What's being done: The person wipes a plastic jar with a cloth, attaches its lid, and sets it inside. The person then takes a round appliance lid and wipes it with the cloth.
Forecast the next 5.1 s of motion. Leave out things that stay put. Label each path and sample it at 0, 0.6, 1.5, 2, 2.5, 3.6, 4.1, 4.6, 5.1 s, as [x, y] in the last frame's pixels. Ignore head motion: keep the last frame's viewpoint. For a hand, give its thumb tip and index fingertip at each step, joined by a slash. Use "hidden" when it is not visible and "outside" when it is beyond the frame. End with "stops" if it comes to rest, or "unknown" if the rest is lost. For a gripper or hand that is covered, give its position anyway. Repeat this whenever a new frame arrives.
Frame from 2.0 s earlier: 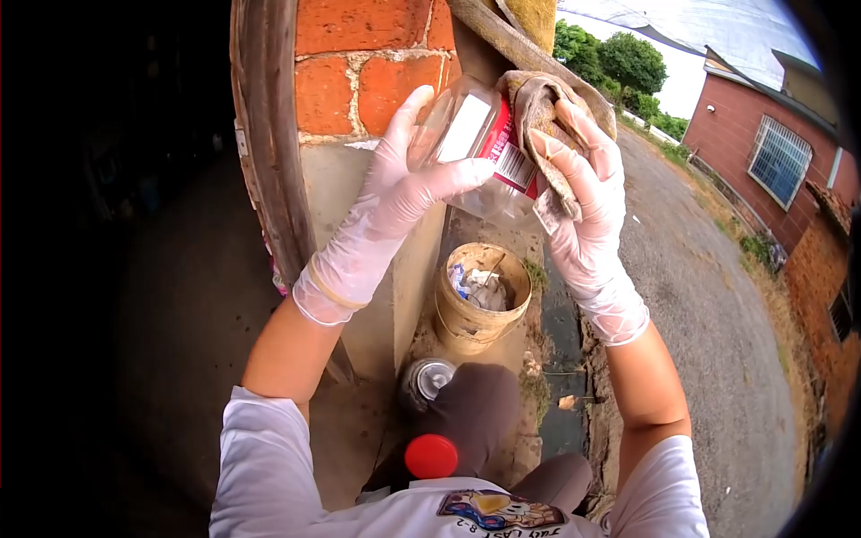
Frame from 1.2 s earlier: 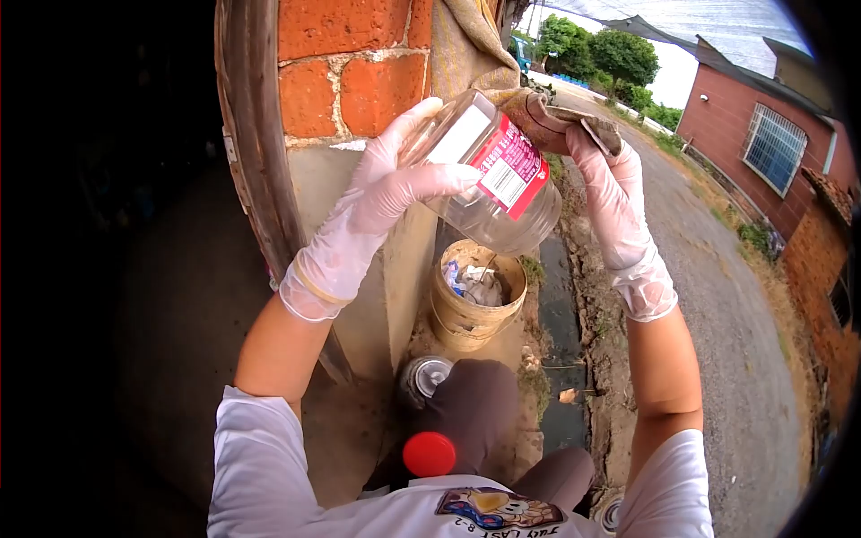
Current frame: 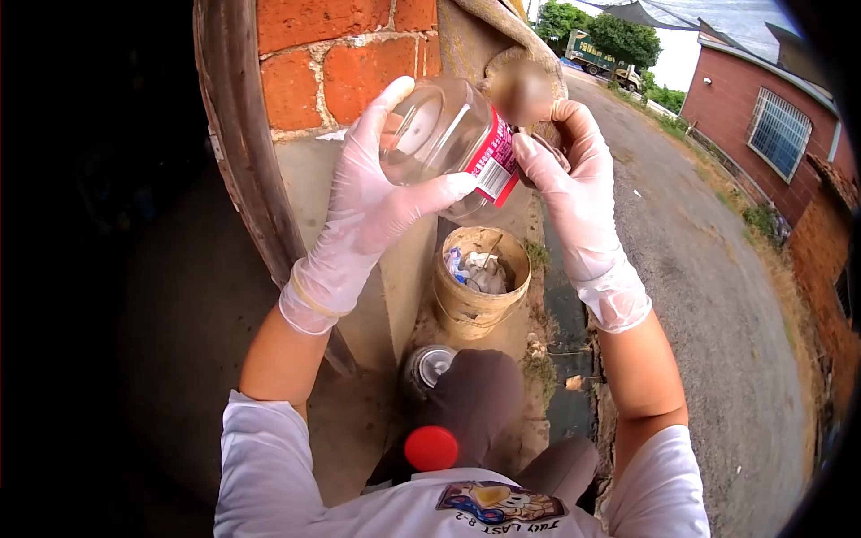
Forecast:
clear plastic jar with red label: [455, 148] [466, 168] [465, 155] [437, 185] [392, 157] [404, 369] [505, 331] [593, 354] [589, 362]
red plastic jar lid: [430, 448] [430, 448] [430, 448] [430, 448] [430, 448] [430, 448] [430, 448] [430, 448] [369, 389]
yellow and gray towel: [500, 56] [542, 48] [513, 34] [517, 63] [483, 81] hidden hidden hidden hidden
left hand: [470, 188]/[409, 88] [478, 222]/[439, 89] [454, 241]/[365, 72] [446, 242]/[388, 99] [441, 224]/[370, 76] [370, 377]/[394, 356] [372, 376]/[386, 373] [346, 417]/[341, 425] [348, 426]/[349, 430]
right hand: [518, 140]/[530, 117] [513, 167]/[515, 93] [556, 147]/[539, 99] [501, 205]/[503, 147] [458, 226]/[443, 157] [433, 394]/[422, 379] [523, 339]/[524, 324] [617, 346]/[614, 342] [616, 356]/[614, 351]

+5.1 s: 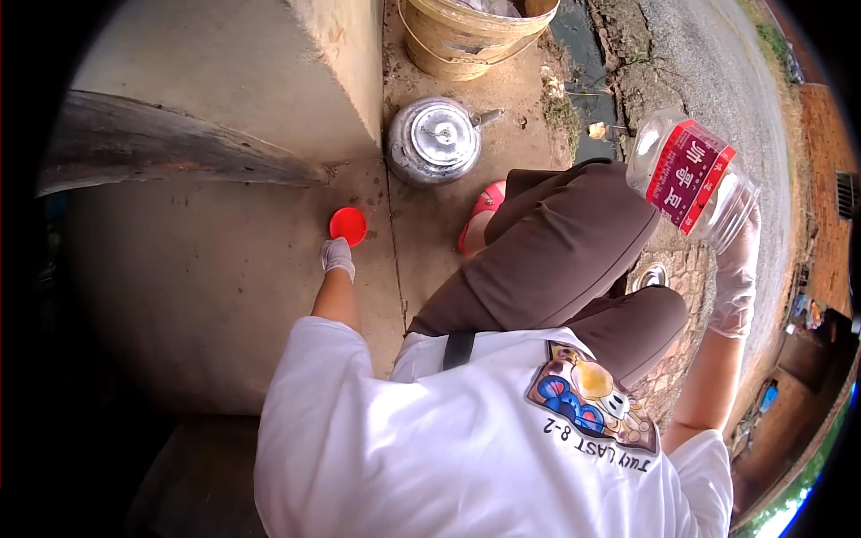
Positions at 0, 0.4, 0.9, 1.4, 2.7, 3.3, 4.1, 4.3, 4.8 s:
clear plastic jar with red label: [690, 178] [690, 179] [639, 228] [637, 273] [605, 282] [731, 258] [756, 274] [757, 282] [755, 274]
red plastic jar lid: [347, 226] [415, 162] [656, 105] [693, 190] [684, 300] [746, 263] [790, 302] [790, 314] [755, 266]
left hand: [338, 240]/[341, 245] [391, 168]/[383, 179] [619, 83]/[613, 90] [674, 168]/[672, 175] [677, 207]/[673, 195] [749, 281]/[728, 181] [743, 186]/[735, 244] [745, 184]/[737, 242] [736, 317]/[801, 269]
right hand: [733, 193]/[726, 177] [727, 195]/[719, 178] [679, 228]/[666, 207] [682, 262]/[643, 244] [655, 341]/[690, 266] [753, 257]/[749, 221] [768, 329]/[805, 265] [768, 336]/[809, 279] [782, 243]/[752, 219]

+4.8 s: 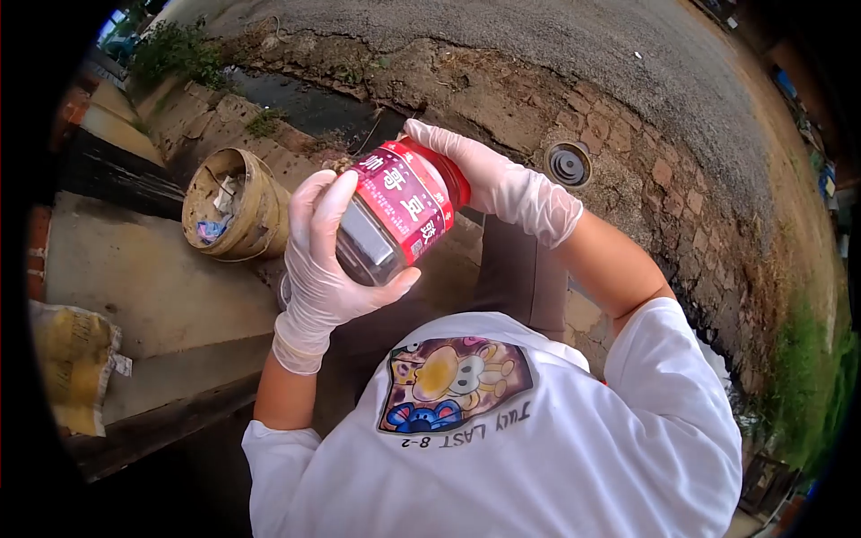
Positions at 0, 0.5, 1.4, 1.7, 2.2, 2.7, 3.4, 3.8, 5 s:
clear plastic jar with red label: [394, 210] [353, 200] [347, 230] [336, 219] [328, 219] [320, 228] [268, 331] [299, 410] [165, 435]
red plastic jar lid: [441, 165] [405, 160] [402, 188] [386, 176] [355, 172] [336, 182] [228, 307] [271, 401] [153, 436]
left hand: [411, 269]/[349, 172] [328, 247]/[287, 168] [351, 304]/[274, 203] [333, 286]/[262, 188] [303, 249]/[282, 207] [261, 258]/[274, 230] [244, 363]/[222, 322] [291, 419]/[258, 405] [164, 431]/[159, 463]
right hand: [411, 122]/[389, 152] [402, 130]/[377, 130] [372, 181]/[357, 149] [375, 183]/[360, 114] [330, 161]/[322, 141] [287, 174]/[302, 166] [231, 333]/[227, 300] [245, 384]/[221, 367] [281, 158]/[288, 152]

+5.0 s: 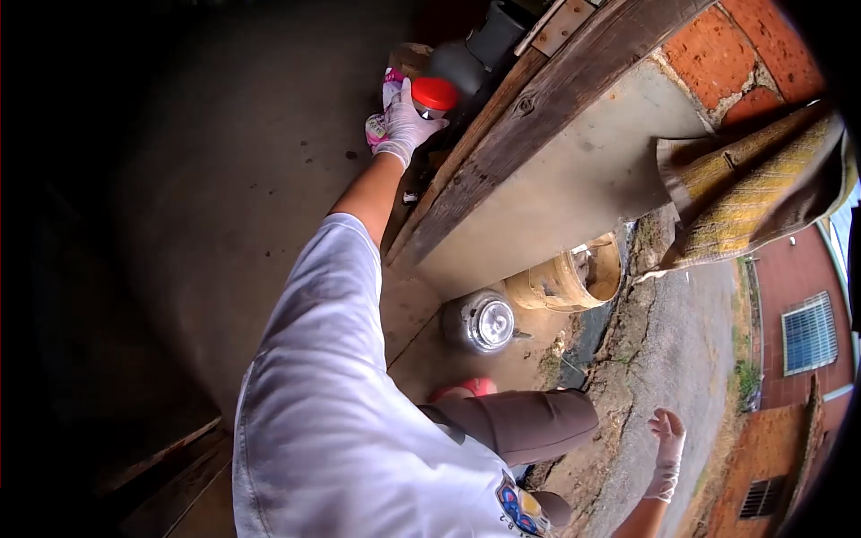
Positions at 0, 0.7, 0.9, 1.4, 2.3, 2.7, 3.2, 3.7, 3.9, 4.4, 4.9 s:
round brown translucent appliance lid: [540, 522] [540, 522] [540, 522] [540, 522] [540, 522] [540, 522] [531, 525] outside outside outside outside
left hand: [442, 124]/[404, 78] [439, 137]/[404, 89] [377, 140]/[380, 130] [470, 363]/[471, 366] [562, 490]/[557, 491] [517, 504]/[517, 504] [513, 518]/[516, 519] [525, 536]/outside outside outside outside
right hand: [663, 415]/[659, 412] [660, 434]/[658, 428] [666, 458]/[668, 449] outside outside outside outside outside outside outside outside

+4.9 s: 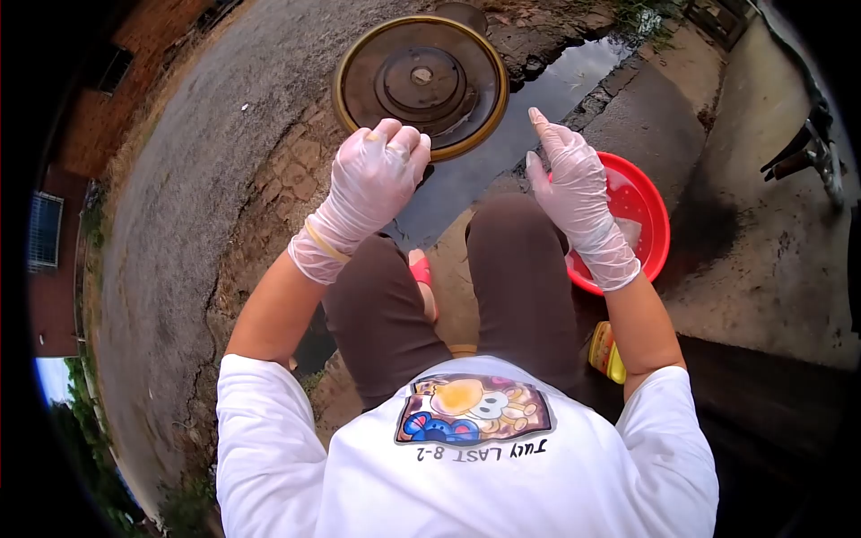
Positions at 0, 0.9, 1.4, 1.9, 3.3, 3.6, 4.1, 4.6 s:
round brown translucent appliance lid: [421, 85] [340, 99] [322, 127] [245, 211] outside outside outside outside
left hand: [409, 160]/[425, 139] [313, 112]/[315, 119] [269, 159]/[277, 161] [223, 219]/[231, 220] outside outside outside outside
right hand: [541, 152]/[532, 115] [564, 169]/[567, 131] [590, 187]/[584, 167] [618, 213]/[613, 198] outside unknown

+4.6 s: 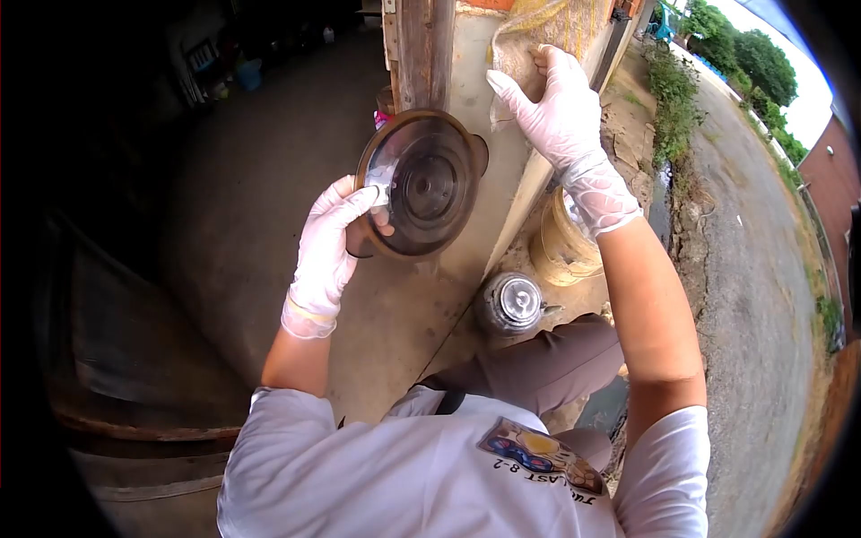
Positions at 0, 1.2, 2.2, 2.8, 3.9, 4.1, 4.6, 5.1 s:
yellow and gray towel: [545, 40] outside outside outside outside outside outside hidden
round brown translucent appliance lid: [418, 184] [553, 44] outside outside outside outside outside outside
left hand: [367, 191]/[376, 180] [474, 75]/[494, 54] outside/[440, 21] [426, 12]/[454, 44] [451, 17]/[473, 7] [460, 67]/[484, 49] [414, 21]/[432, 11] [414, 43]/[431, 51]
right hand: [496, 78]/[537, 54] [632, 42]/outside [608, 71]/[607, 56] [561, 65]/[575, 56] [583, 45]/[586, 17] [592, 47]/[603, 29] [571, 68]/outside outside

